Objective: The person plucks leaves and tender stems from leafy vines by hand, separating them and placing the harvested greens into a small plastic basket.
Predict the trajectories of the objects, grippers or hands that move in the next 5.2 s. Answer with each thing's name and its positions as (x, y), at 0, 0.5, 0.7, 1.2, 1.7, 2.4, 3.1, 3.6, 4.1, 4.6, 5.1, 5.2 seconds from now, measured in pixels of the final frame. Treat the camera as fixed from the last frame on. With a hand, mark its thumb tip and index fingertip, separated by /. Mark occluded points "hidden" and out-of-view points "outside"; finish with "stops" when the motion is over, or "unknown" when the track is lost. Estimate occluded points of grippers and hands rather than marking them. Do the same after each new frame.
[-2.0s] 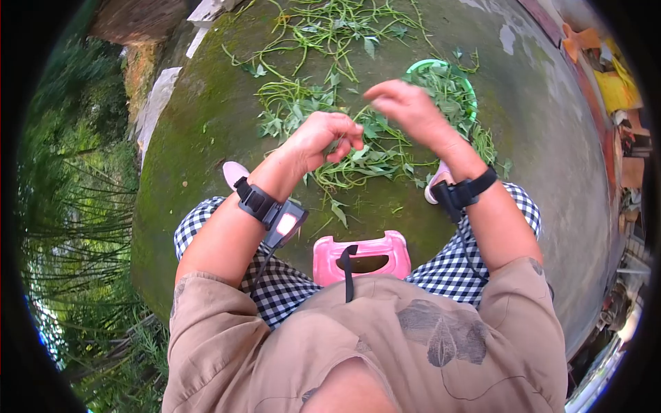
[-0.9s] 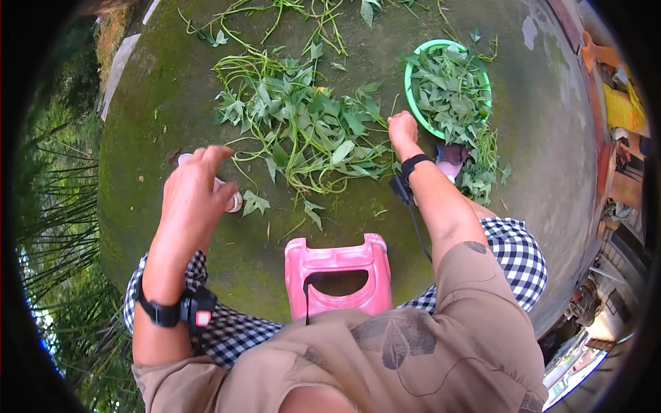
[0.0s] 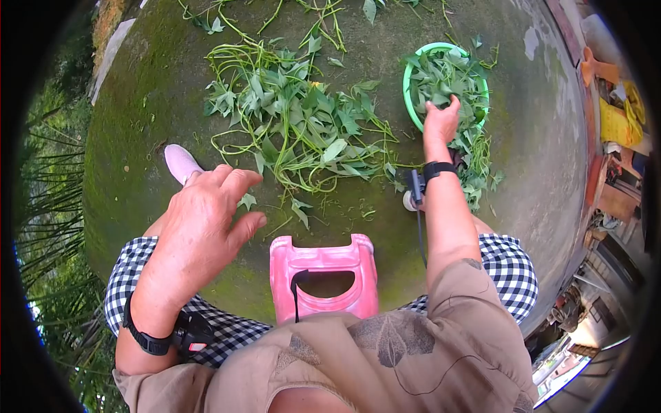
leafy vine sprig: hidden hidden hidden (375, 114) (390, 407) (320, 357) (381, 263) (392, 270) (400, 219) (381, 210) (422, 189) (422, 194)
left hand: (252, 218)/(252, 180) (263, 223)/(265, 184) (262, 228)/(264, 189) (258, 242)/(255, 211) (376, 411)/outside (225, 312)/(250, 326) (352, 227)/(358, 203) (375, 238)/(384, 209) (291, 153)/(282, 133) (351, 198)/(348, 196) (224, 124)/(222, 113) (226, 117)/(223, 106)
right hand: (431, 103)/(453, 100) (427, 105)/(440, 107) (394, 112)/(400, 110) (376, 116)/(368, 103) (415, 412)/(406, 382) (388, 379)/(380, 363) (366, 219)/(347, 164) (386, 229)/(377, 218) (430, 153)/(428, 166) (423, 136)/(418, 150) (476, 134)/(462, 137) (476, 137)/(461, 138)

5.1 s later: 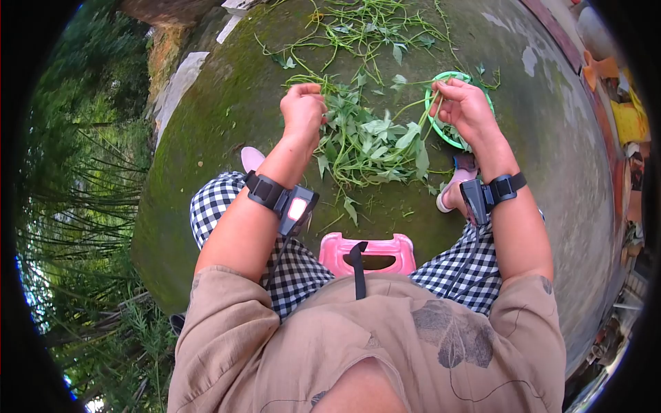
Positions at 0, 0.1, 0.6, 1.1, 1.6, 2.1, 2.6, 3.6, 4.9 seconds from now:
leafy vine sprig: (423, 120) (424, 122) (405, 128) (390, 143) (387, 153) (386, 151) (381, 146) (397, 148) (404, 142)
left hand: (323, 90)/(320, 88) (325, 86)/(321, 84) (353, 100)/(354, 88) (385, 116)/(385, 120) (387, 125)/(393, 131) (386, 127)/(384, 136) (368, 114)/(372, 118) (387, 136)/(384, 140) (330, 85)/(341, 87)
right hand: (440, 84)/(435, 88) (440, 85)/(434, 88) (415, 94)/(406, 104) (392, 101)/(396, 107) (396, 103)/(392, 109) (389, 114)/(392, 121) (385, 119)/(387, 123) (392, 113)/(400, 121) (408, 108)/(410, 121)

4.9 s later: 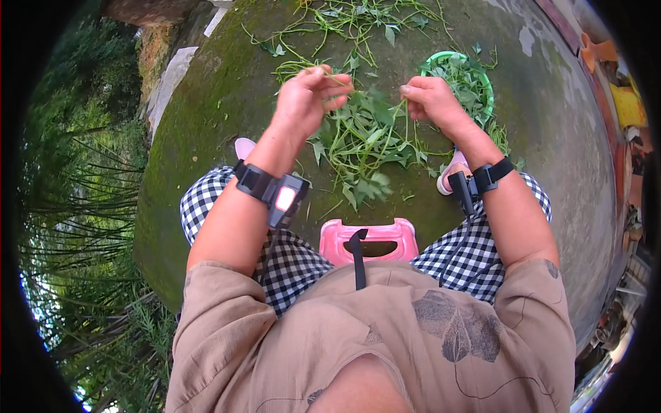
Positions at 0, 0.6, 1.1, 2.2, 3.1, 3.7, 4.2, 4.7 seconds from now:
leafy vine sprig: (400, 124) (394, 120) (387, 136) (415, 127) (403, 110) (390, 104) (385, 104) (402, 96)
bunch of plucked leaf stems: (339, 85) (372, 113) (375, 113) (300, 94) (383, 109) (378, 117) (370, 121) (354, 97)
left hand: (319, 68)/(330, 69) (383, 121)/(384, 125) (381, 122)/(375, 132) (283, 60)/(292, 61) (390, 119)/(382, 119) (382, 115)/(383, 123) (372, 109)/(375, 116) (343, 85)/(349, 86)
right hand: (402, 88)/(405, 101) (399, 85)/(406, 100) (386, 92)/(390, 108) (439, 76)/(437, 90) (404, 76)/(411, 93) (387, 86)/(392, 91) (388, 92)/(391, 92) (413, 81)/(416, 83)

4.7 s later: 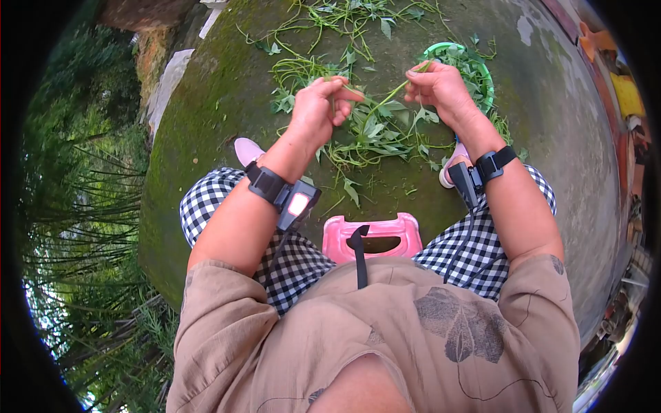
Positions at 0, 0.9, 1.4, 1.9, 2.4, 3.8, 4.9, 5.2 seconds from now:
leafy vine sprig: (398, 90) (402, 93) (399, 89) (422, 80) hidden hidden hidden hidden
bunch of plucked leaf stems: (349, 93) (369, 108) (362, 121) (322, 93) (339, 98) (353, 104) (345, 89) (378, 103)
left hand: (337, 80)/(343, 81) (375, 111)/(379, 112) (369, 114)/(372, 121) (319, 86)/(319, 89) (331, 76)/(342, 74) (341, 74)/(355, 70) (331, 69)/(332, 66) (378, 111)/(377, 107)
right hand: (408, 73)/(412, 75) (419, 71)/(424, 76) (414, 70)/(417, 76) (439, 59)/(439, 63) (398, 39)/(401, 27) (373, 106)/(379, 104) (401, 106)/(402, 102) (402, 107)/(401, 104)

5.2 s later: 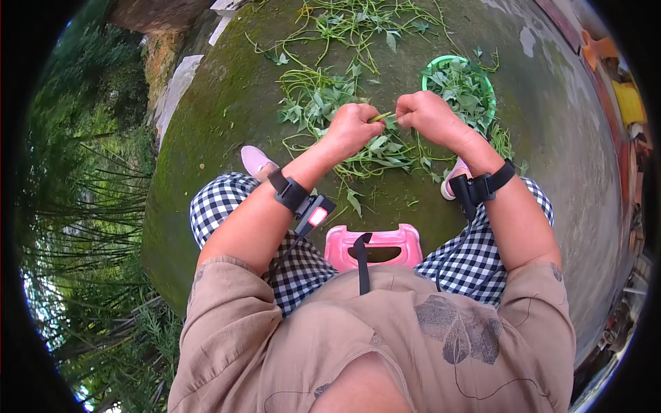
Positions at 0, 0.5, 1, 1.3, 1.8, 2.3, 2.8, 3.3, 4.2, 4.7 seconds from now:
bunch of plucked leaf stems: (381, 118) (379, 117) (340, 106) (379, 114) (381, 120) (387, 123) (355, 126) (359, 122) (379, 111) (479, 88)
left hand: (381, 125)/(380, 122) (372, 108)/(371, 114) (327, 87)/(332, 86) (378, 118)/(382, 120) (383, 120)/(380, 124) (380, 127)/(378, 132) (357, 114)/(361, 118) (348, 95)/(354, 97) (362, 96)/(370, 100) (243, 93)/(229, 80)
right hand: (403, 121)/(403, 118) (399, 125)/(400, 122) (424, 126)/(425, 121) (405, 129)/(405, 122) (394, 131)/(391, 125) (422, 102)/(419, 101) (430, 101)/(430, 101) (365, 145)/(368, 143) (379, 120)/(388, 117) (478, 95)/(490, 96)

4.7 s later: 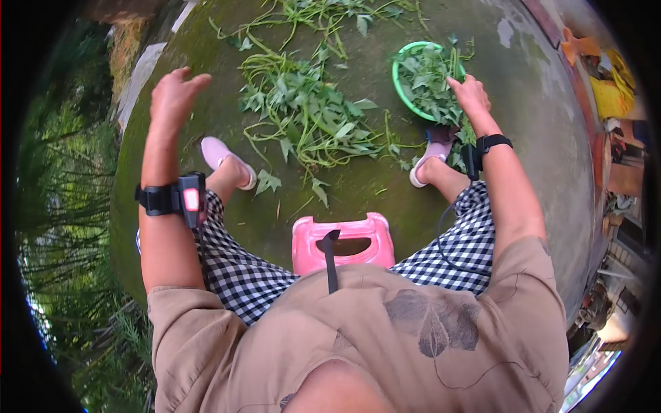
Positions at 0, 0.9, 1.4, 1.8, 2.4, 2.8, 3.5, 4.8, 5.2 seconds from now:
leafy vine with long stalks: hidden (317, 149) (291, 151) (344, 213) (300, 199) (362, 111) (332, 51) (326, 41) (344, 35)
left hand: (199, 80)/(184, 67) (224, 87)/(220, 84) (254, 112)/(246, 122) (329, 240)/(336, 211) (343, 241)/(313, 224) (327, 208)/(309, 177) (334, 102)/(329, 85) (363, 109)/(378, 96) (369, 113)/(377, 104)
right hand: (454, 81)/(466, 83) (316, 179)/(321, 162) (309, 158)/(303, 152) (360, 259)/(353, 240) (328, 242)/(330, 232) (359, 126)/(355, 118) (365, 80)/(356, 84) (373, 71)/(365, 74) (378, 71)/(374, 69)

